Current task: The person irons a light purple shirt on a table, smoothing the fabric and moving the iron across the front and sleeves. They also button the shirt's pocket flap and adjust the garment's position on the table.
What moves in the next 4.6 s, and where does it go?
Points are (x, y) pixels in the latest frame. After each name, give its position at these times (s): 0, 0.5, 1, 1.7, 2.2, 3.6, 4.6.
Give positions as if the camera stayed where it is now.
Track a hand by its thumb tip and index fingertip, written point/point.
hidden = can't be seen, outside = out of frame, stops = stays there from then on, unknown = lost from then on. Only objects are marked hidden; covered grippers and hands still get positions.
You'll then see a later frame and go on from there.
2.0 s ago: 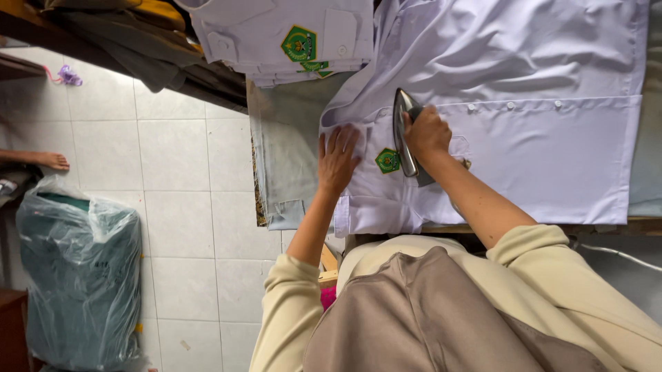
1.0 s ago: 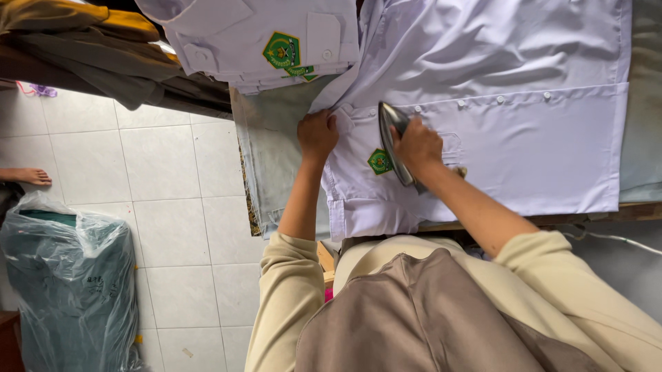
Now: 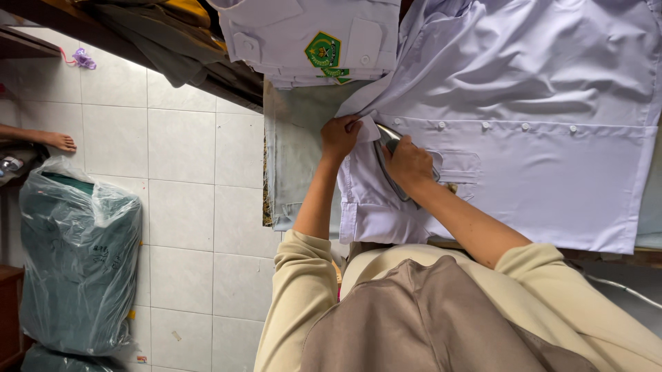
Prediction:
grey steel electric iron: (395, 155) (398, 158) (400, 164) (408, 155) (403, 180) (381, 183) (410, 177)
left hand: (361, 122)/(360, 118) (356, 124)/(357, 118) (352, 197)/(342, 205) (343, 210)/(342, 216) stops
right hand: (383, 147)/(404, 150) (385, 150)/(405, 154) (382, 166)/(399, 154) (374, 159)/(391, 149) (377, 195)/(393, 184) (357, 201)/(367, 188) (382, 182)/(400, 177)

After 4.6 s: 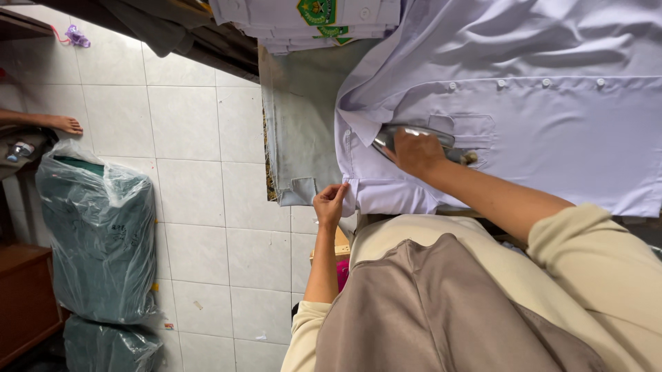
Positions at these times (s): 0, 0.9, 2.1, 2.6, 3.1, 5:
grey steel electric iron: (416, 144) (462, 154) (511, 198) (471, 188) (553, 160) hidden
light purple shirt with green badge: (515, 90) (512, 94) (516, 100) (525, 96) (530, 93) (519, 90)
left hand: (347, 184)/(346, 186) (345, 176)/(341, 187) (436, 213)/(423, 203) (430, 213)/(424, 213) (459, 170)/(453, 141) (334, 209)/(348, 188)
right hand: (385, 151)/(405, 144) (439, 161)/(461, 153) (486, 209)/(513, 207) (447, 197)/(465, 191) (540, 150)/(569, 155) unknown

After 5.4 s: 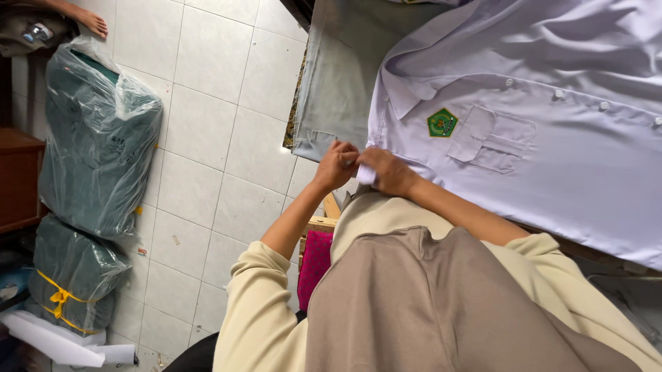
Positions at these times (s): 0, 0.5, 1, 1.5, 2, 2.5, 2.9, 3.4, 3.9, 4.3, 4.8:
light purple shirt with green badge: (543, 100) (556, 100) stops
left hand: (359, 162)/(360, 164) (378, 129)/(378, 126) (374, 100)/(380, 97) (376, 102)/(381, 97) (377, 101)/(382, 96) (380, 100)/(380, 97) (381, 101)/(381, 95) (381, 101)/(382, 97) (383, 103)/(386, 97) (382, 104)/(381, 98) (381, 106)/(385, 103)
right hand: (361, 178)/(357, 164) (387, 116)/(389, 119) (391, 107)/(392, 104) (389, 103)/(393, 100) (391, 104)/(393, 99) (389, 103)/(391, 97) (391, 102)/(391, 98) (388, 103)/(391, 97) (394, 99)/(390, 86) (392, 95)/(387, 94) (392, 98)/(388, 96)

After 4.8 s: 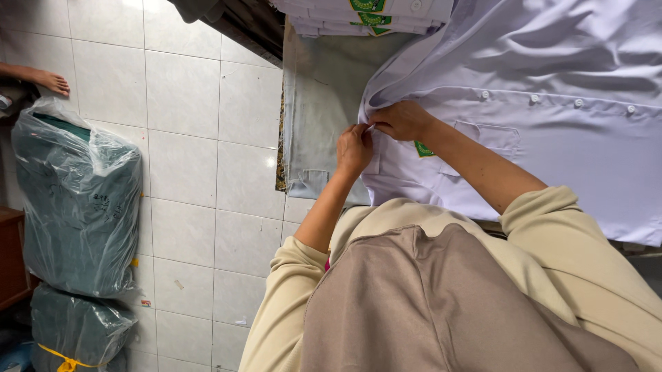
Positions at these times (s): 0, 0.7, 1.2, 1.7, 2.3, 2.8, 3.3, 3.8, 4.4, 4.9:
light purple shirt with green badge: (536, 104) (539, 106) (537, 105) (537, 104) (539, 105) (544, 107) (556, 111) stops
left hand: (367, 133)/(370, 129) (371, 133)/(370, 130) (370, 139)/(370, 133) (373, 133)/(369, 133) (368, 131)/(367, 128) (433, 169)/(437, 147) (455, 155)/(457, 149) (462, 159)/(466, 152) stops
right hand: (377, 127)/(373, 124) (377, 129)/(377, 126) (377, 128)/(374, 125) (378, 130)/(378, 122) (380, 130)/(374, 130) (483, 153)/(480, 145) (472, 156)/(476, 145) (465, 156)/(471, 153) stops

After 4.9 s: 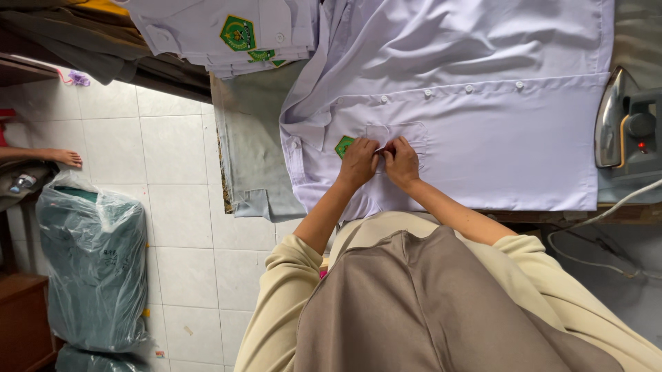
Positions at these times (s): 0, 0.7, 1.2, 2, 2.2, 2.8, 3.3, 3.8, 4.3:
right hand: (385, 153)/(388, 150) (381, 149)/(384, 138) (380, 153)/(385, 152) (372, 137)/(372, 139) (371, 138)/(373, 139) (370, 134)/(373, 129) (382, 154)/(384, 153) stops

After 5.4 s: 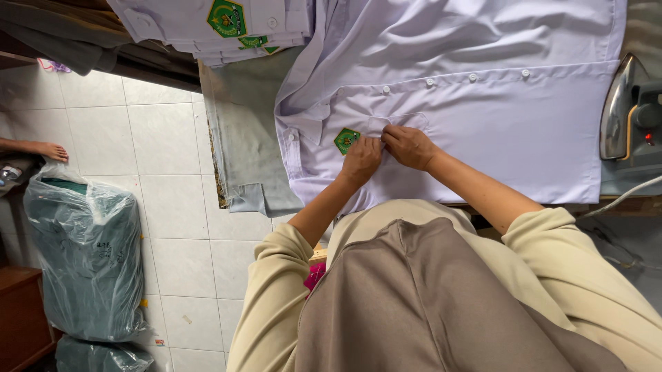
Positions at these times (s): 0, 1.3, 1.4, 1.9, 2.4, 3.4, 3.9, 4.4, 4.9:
left hand: (376, 144)/(373, 149) (374, 149)/(377, 142) (376, 144)/(379, 138) (376, 142)/(377, 143) (377, 146)/(379, 143) (379, 139)/(377, 141) (383, 137)/(379, 137) (383, 135)/(378, 134) (377, 149)/(374, 146)

